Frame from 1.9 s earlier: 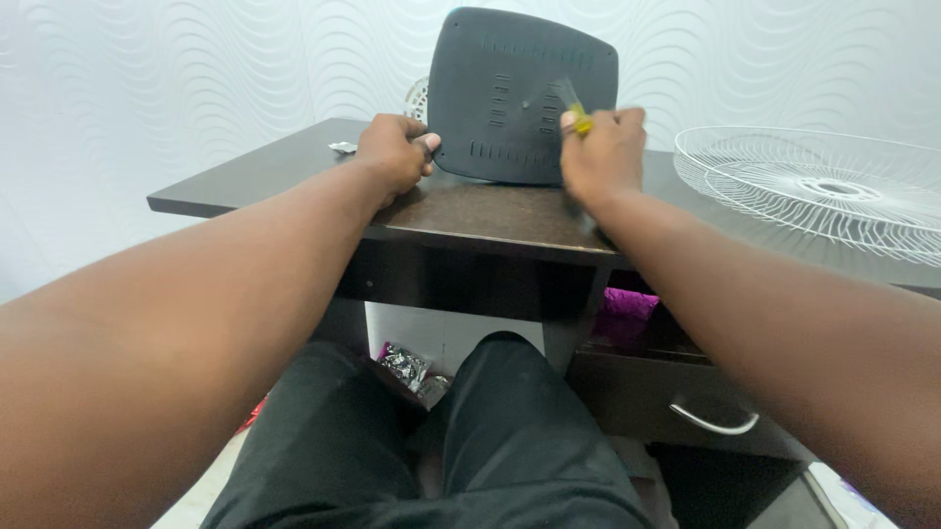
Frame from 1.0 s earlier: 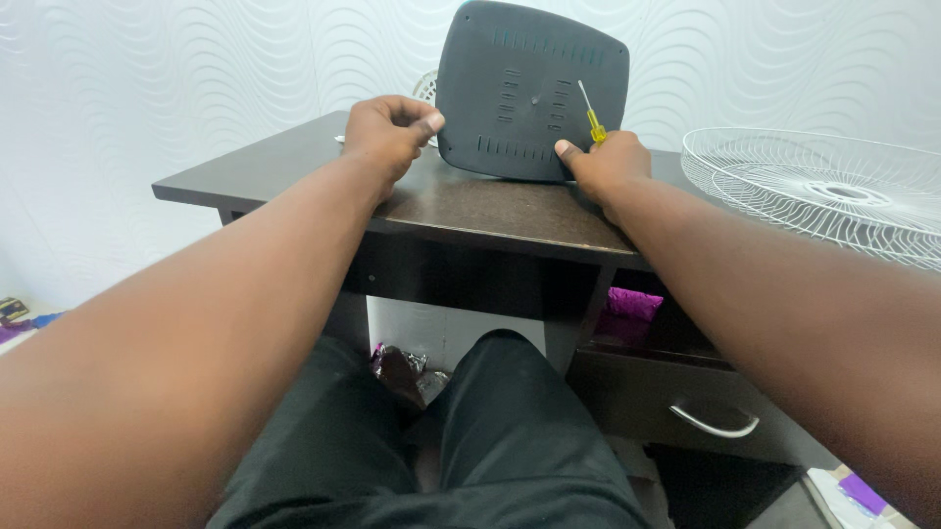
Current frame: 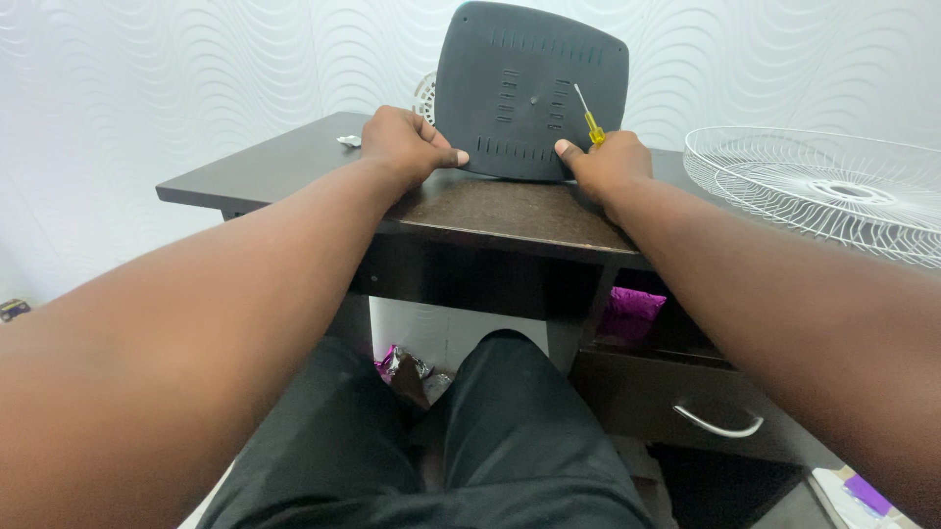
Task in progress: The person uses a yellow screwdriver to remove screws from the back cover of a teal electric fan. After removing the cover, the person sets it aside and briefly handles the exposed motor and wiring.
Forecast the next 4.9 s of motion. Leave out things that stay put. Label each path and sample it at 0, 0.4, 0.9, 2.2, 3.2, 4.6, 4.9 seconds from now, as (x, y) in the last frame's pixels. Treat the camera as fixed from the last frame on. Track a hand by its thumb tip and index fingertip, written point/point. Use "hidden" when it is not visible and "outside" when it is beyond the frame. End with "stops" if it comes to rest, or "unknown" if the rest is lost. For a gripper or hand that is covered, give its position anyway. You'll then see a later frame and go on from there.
yellow screwdriver: (591, 122) (590, 122) (591, 122) (494, 165) (502, 164) stops
left hand: (462, 162)/(442, 156) (461, 157)/(438, 158) (464, 151)/(430, 134) (470, 162)/(461, 161) stops
right hand: (559, 147)/(593, 166) (555, 149)/(593, 166) (557, 149)/(592, 168) (510, 164)/(524, 161) (491, 168)/(504, 159) (477, 157)/(524, 175) (470, 169)/(495, 157)

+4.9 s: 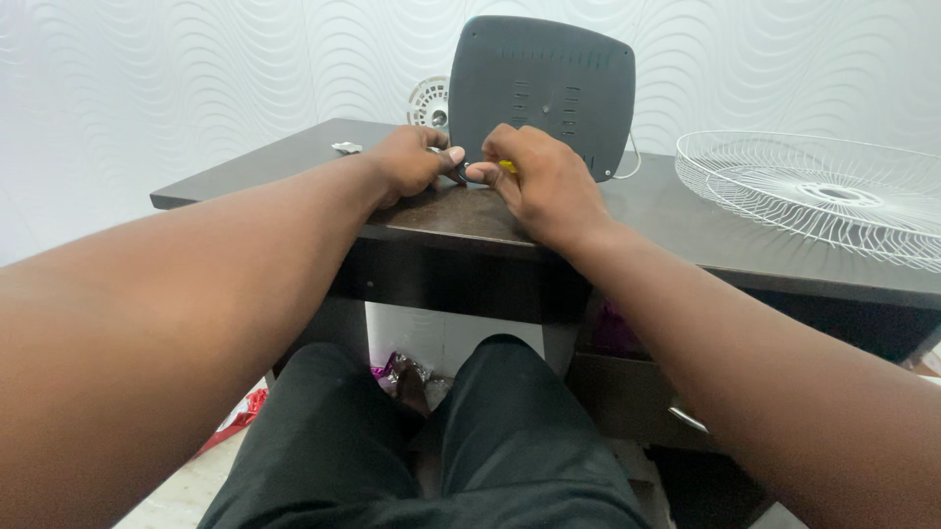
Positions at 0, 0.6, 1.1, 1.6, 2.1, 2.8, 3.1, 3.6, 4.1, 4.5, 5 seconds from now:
yellow screwdriver: (506, 168) (503, 162) (490, 168) (501, 168) (499, 173) (485, 168) (506, 173) (481, 168) (496, 157) (484, 172) (497, 172)
right hand: (469, 170)/(494, 159) (474, 158)/(518, 171) (477, 173)/(494, 158) (485, 165)/(516, 154) (474, 170)/(516, 173) (475, 169)/(493, 158) (481, 162)/(525, 184) (465, 171)/(487, 166) (472, 155)/(494, 134) (472, 183)/(477, 167) (473, 172)/(521, 190)

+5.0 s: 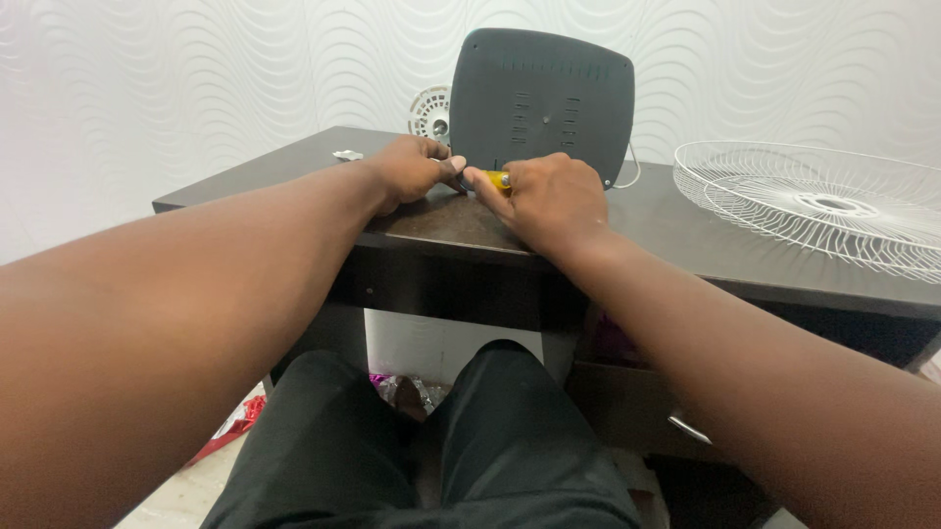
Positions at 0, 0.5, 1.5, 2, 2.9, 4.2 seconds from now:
yellow screwdriver: (497, 179) (488, 172) (502, 169) (506, 175) (508, 161) (582, 207)
left hand: (463, 163)/(460, 172) (464, 162)/(458, 170) (461, 161)/(456, 176) (461, 161)/(455, 170) (397, 131)/(389, 135) (406, 124)/(394, 139)
right hand: (473, 179)/(520, 198) (480, 182)/(487, 163) (478, 165)/(513, 165) (474, 167)/(512, 179) (498, 147)/(517, 170) (581, 146)/(607, 151)

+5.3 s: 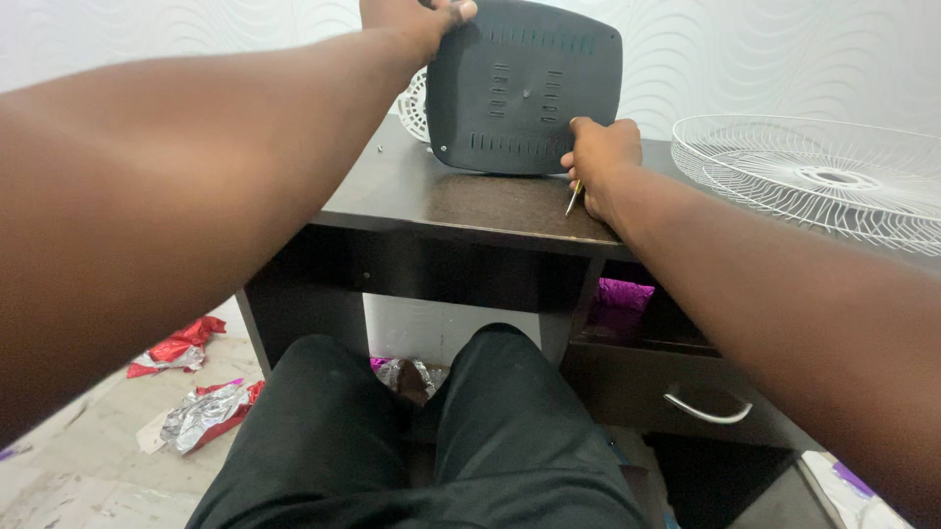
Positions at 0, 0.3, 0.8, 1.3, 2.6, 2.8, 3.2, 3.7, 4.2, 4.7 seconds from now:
yellow screwdriver: (575, 193) (578, 193) (579, 189) (579, 185) (586, 171) (589, 172) (587, 153) (560, 77) (509, 22) (505, 21)
left hand: (470, 11)/(444, 20) (472, 11)/(446, 16) (480, 7)/(461, 16) (468, 63)/(458, 75) (472, 90)/(462, 113) (472, 97)/(460, 114) stops
right hand: (577, 120)/(590, 136) (580, 120)/(600, 129) (588, 118)/(609, 124) (588, 117)/(612, 124) (641, 115)/(615, 129) (644, 113)/(615, 128) (634, 110)/(619, 127) (549, 77)/(564, 74) (495, 20)/(508, 14) (485, 16)/(504, 20)

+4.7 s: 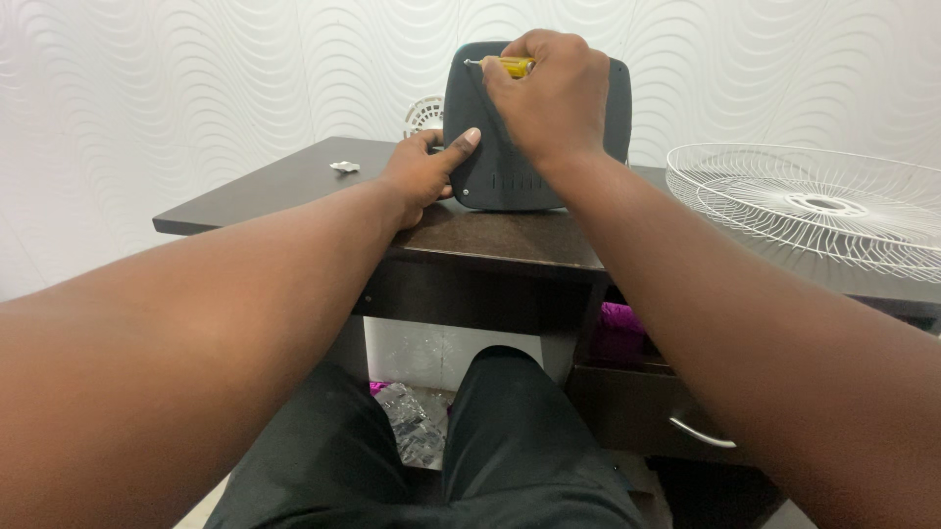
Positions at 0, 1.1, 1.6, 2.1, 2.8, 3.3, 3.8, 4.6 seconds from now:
yellow screwdriver: (509, 65) (488, 39) (496, 30) (497, 33) (487, 51) (483, 49) (481, 57) (478, 55)
right hand: (490, 61)/(507, 64) (469, 28)/(514, 41) (484, 22)/(522, 47) (487, 22)/(515, 44) (478, 53)/(500, 42) (492, 58)/(508, 23) (478, 41)/(519, 53) (482, 33)/(518, 42)

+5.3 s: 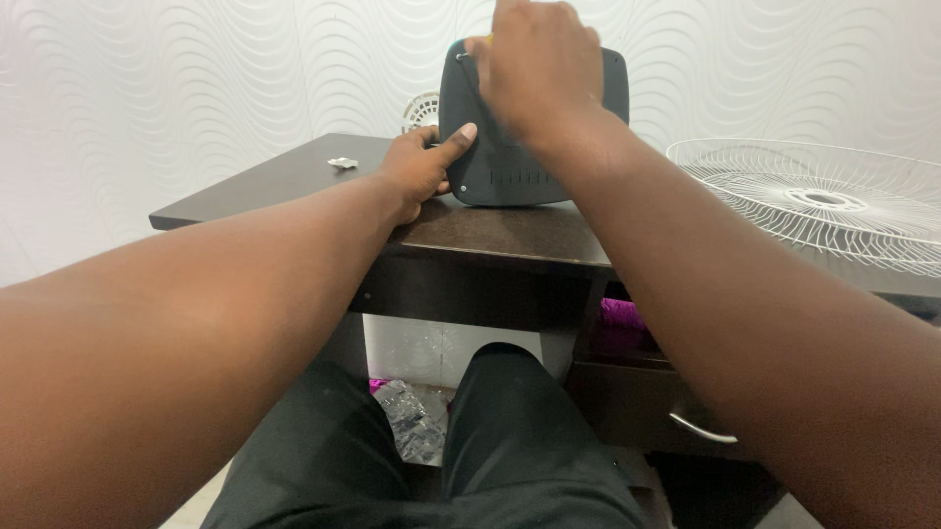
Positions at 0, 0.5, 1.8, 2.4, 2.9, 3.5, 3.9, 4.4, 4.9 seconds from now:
yellow screwdriver: (476, 49) (478, 47) (491, 30) (484, 20) (491, 30) (479, 62) (496, 47) (499, 41) (494, 36)
right hand: (474, 43)/(506, 42) (487, 56)/(496, 27) (474, 18)/(514, 37) (472, 15)/(504, 26) (483, 25)/(514, 35) (486, 53)/(518, 97) (486, 51)/(500, 33) (481, 43)/(500, 34) (475, 36)/(501, 35)

